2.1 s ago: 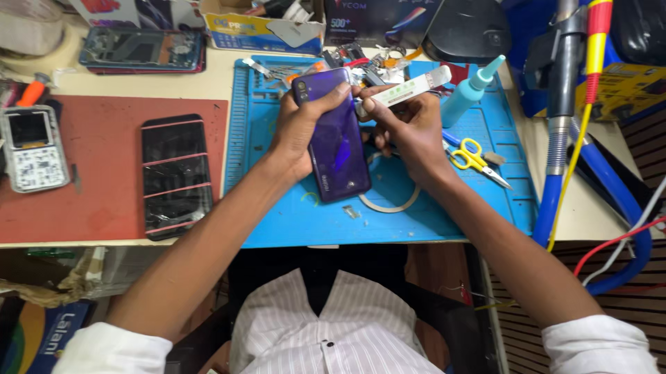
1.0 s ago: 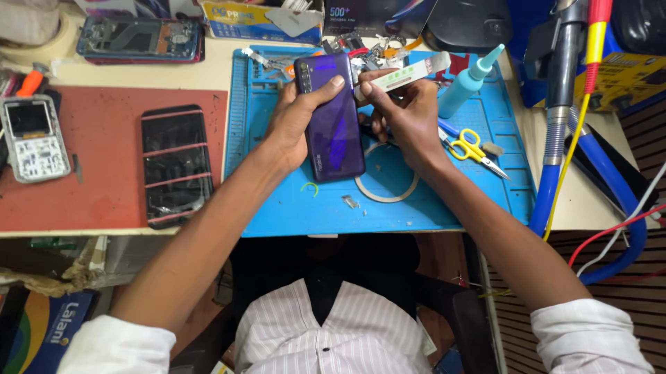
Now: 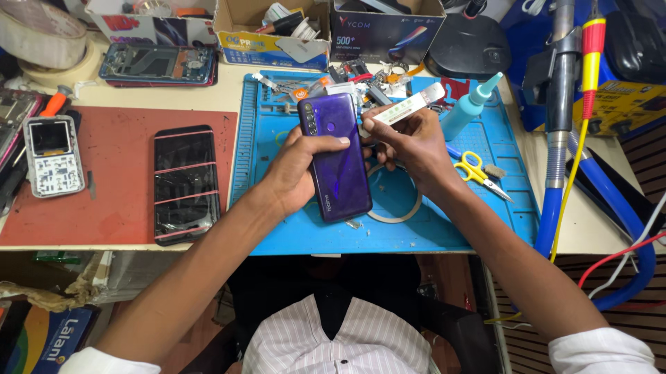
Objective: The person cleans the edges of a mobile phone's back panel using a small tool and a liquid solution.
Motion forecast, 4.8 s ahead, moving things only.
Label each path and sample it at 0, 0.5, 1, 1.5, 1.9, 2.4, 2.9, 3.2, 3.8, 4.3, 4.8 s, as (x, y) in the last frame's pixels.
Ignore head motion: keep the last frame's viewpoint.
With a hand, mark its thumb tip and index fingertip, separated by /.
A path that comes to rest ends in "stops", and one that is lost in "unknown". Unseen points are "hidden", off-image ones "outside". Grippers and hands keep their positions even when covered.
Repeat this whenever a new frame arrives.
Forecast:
purple smartphone: (335, 158) (344, 141) (342, 149) (344, 149) (343, 150) (341, 149) (342, 149) (341, 147) (343, 148) (337, 144) (336, 144)
flat metal pry tool with green lettering: (404, 109) (413, 97) (411, 106) (415, 107) (413, 109) (413, 110) (412, 117) (412, 119) (408, 114) (390, 99) (385, 100)
teal squeeze bottle: (469, 106) (469, 106) (469, 106) (469, 106) (469, 106) (469, 106) (469, 106) (469, 106) (469, 106) (469, 106) (425, 67)
left hand: (345, 141)/(353, 126) (360, 123)/(373, 103) (356, 132)/(370, 108) (361, 133)/(372, 109) (358, 133)/(372, 109) (356, 121)/(372, 108) (356, 115)/(368, 101) (351, 110)/(365, 102) (351, 112)/(364, 108) (338, 106)/(352, 107) (337, 105)/(355, 111)
right hand: (367, 124)/(365, 120) (374, 111)/(370, 108) (373, 120)/(370, 116) (378, 123)/(373, 118) (376, 122)/(372, 118) (376, 123)/(372, 116) (377, 127)/(373, 122) (376, 133)/(376, 127) (389, 126)/(395, 121) (449, 115)/(512, 65) (408, 100)/(417, 63)

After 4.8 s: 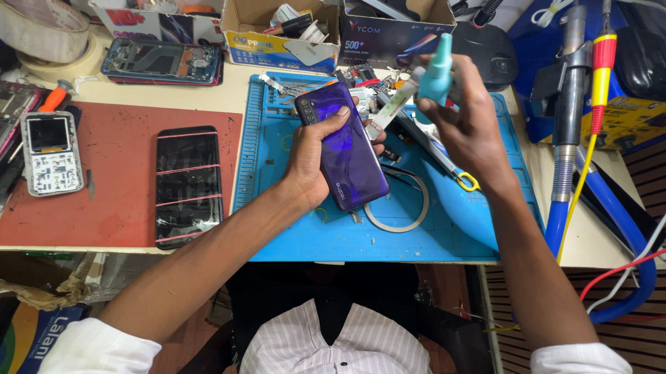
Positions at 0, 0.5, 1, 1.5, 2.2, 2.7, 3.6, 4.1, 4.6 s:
purple smartphone: (342, 146) (339, 147) (324, 140) (319, 143) (322, 145) (324, 145) (323, 144) (317, 136) (305, 132)
flat metal pry tool with green lettering: (394, 104) (385, 103) (367, 93) (359, 86) (365, 89) (365, 88) (367, 86) (364, 77) (352, 71)
teal squeeze bottle: (437, 73) (413, 85) (391, 83) (394, 96) (388, 110) (397, 95) (428, 87) (415, 93) (386, 94)
left hand: (346, 108)/(362, 114) (343, 108)/(363, 118) (328, 100)/(350, 105) (315, 103)/(336, 111) (318, 106)/(340, 112) (319, 106)/(341, 115) (319, 104)/(346, 112) (314, 98)/(330, 86) (303, 91)/(329, 95)
right hand: (418, 105)/(428, 68) (398, 109)/(426, 69) (374, 103)/(403, 64) (397, 107)/(391, 79) (400, 112)/(377, 106) (407, 101)/(397, 76) (418, 95)/(434, 73) (406, 106)/(419, 85) (376, 107)/(392, 88)

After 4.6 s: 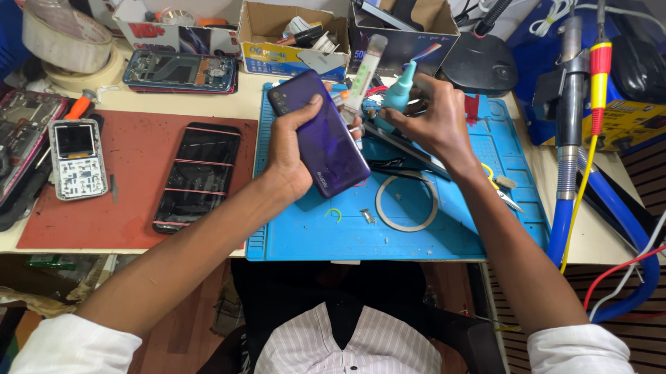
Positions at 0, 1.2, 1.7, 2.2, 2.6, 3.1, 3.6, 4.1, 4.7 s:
purple smartphone: (318, 134) (326, 141) (324, 141) (330, 143) (332, 149) (331, 147) (326, 142) (328, 134) (326, 126)
flat metal pry tool with green lettering: (363, 78) (376, 90) (373, 87) (389, 96) (394, 105) (395, 110) stops
left hand: (318, 96)/(341, 100) (327, 104)/(345, 110) (324, 104)/(341, 96) (335, 108)/(352, 93) (343, 114)/(358, 112) (341, 115)/(354, 108) (335, 109)/(345, 98) (342, 121)/(340, 94) (349, 122)/(337, 98)
right hand: (384, 111)/(398, 94) (394, 133)/(397, 115) (452, 62)/(469, 64) (370, 113)/(379, 118) (367, 120)/(371, 126) (366, 131)/(369, 129) (364, 142)/(364, 131) (365, 149)/(369, 132) (369, 135)/(366, 126)

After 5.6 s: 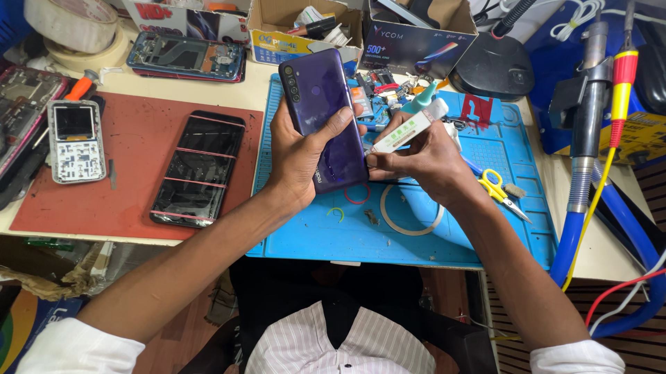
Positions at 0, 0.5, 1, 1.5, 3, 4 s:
purple smartphone: (324, 121) (326, 123) (337, 132) (318, 112) (328, 127) (334, 124)
flat metal pry tool with green lettering: (407, 129) (413, 144) (416, 150) (395, 172) (416, 146) (417, 142)
left hand: (350, 114)/(335, 92) (350, 117)/(337, 94) (361, 123)/(353, 99) (336, 98)/(323, 89) (354, 116)/(336, 93) (355, 113)/(343, 94)
right hand: (375, 156)/(384, 145) (377, 163)/(390, 154) (385, 168)/(394, 160) (377, 199)/(380, 182) (384, 167)/(392, 158) (382, 155)/(383, 152)

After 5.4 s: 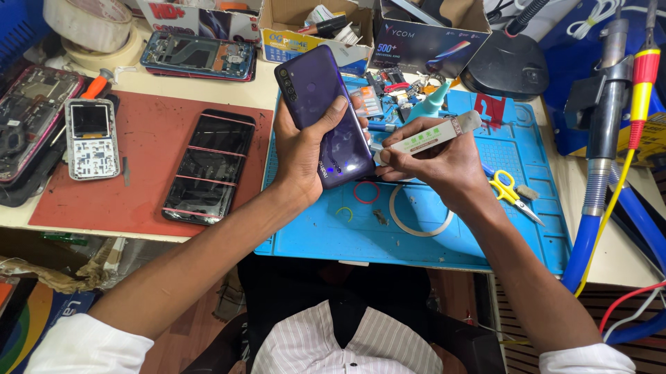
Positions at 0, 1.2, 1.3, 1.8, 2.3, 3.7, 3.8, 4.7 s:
purple smartphone: (325, 116) (321, 115) (320, 114) (318, 108) (343, 109) (355, 215) (355, 210) (355, 192)
flat metal pry tool with green lettering: (429, 137) (410, 139) (408, 140) (414, 130) (449, 114) (387, 114) (378, 111) (355, 92)
teal squeeze bottle: (428, 107) (428, 107) (428, 107) (428, 107) (428, 107) (428, 107) (428, 107) (414, 106)
left hand: (345, 101)/(329, 84) (342, 101)/(323, 81) (342, 98)/(321, 79) (328, 90)/(317, 73) (257, 76)/(358, 68) (395, 167)/(422, 153) (391, 157)/(415, 151) (380, 139)/(394, 130)
right hand: (392, 153)/(392, 142) (373, 162)/(375, 150) (371, 162)/(372, 150) (374, 146)/(370, 137) (413, 138)/(401, 129) (451, 98)/(470, 101) (452, 86)/(485, 76) (396, 126)/(412, 99)

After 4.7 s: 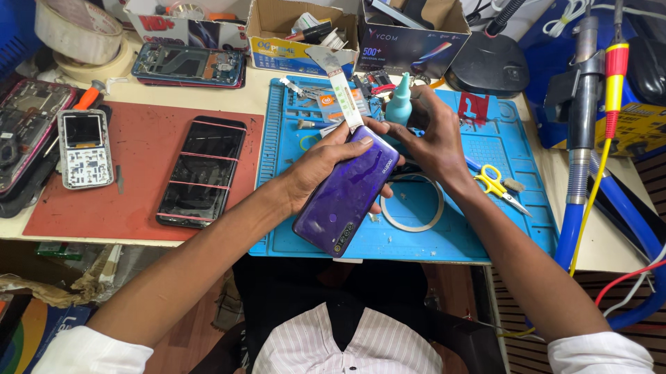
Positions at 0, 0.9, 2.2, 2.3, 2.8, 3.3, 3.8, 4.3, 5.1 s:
purple smartphone: (347, 191) (349, 189) (348, 197) (348, 198) (349, 197) (348, 196) (349, 194) (351, 196) (357, 221)
flat metal pry tool with green lettering: (342, 93) (332, 97) (341, 95) (341, 96) (343, 95) (342, 94) (338, 99) (342, 101) (395, 120)
teal squeeze bottle: (399, 105) (412, 105) (401, 117) (400, 117) (401, 117) (426, 85) (412, 113) (413, 113) (420, 100)
left hand: (368, 139)/(382, 130) (363, 137)/(377, 113) (369, 148)/(375, 117) (369, 147)/(377, 118) (370, 147)/(378, 117) (370, 146)/(382, 119) (366, 143)/(379, 122) (372, 145)/(384, 126) (398, 184)/(416, 183)
right hand: (385, 126)/(400, 99) (403, 124)/(411, 85) (411, 123)/(402, 103) (411, 123)/(400, 103) (413, 125)/(403, 104) (420, 101)/(440, 52) (404, 128)/(417, 106) (392, 133)/(413, 93) (392, 140)/(399, 139)

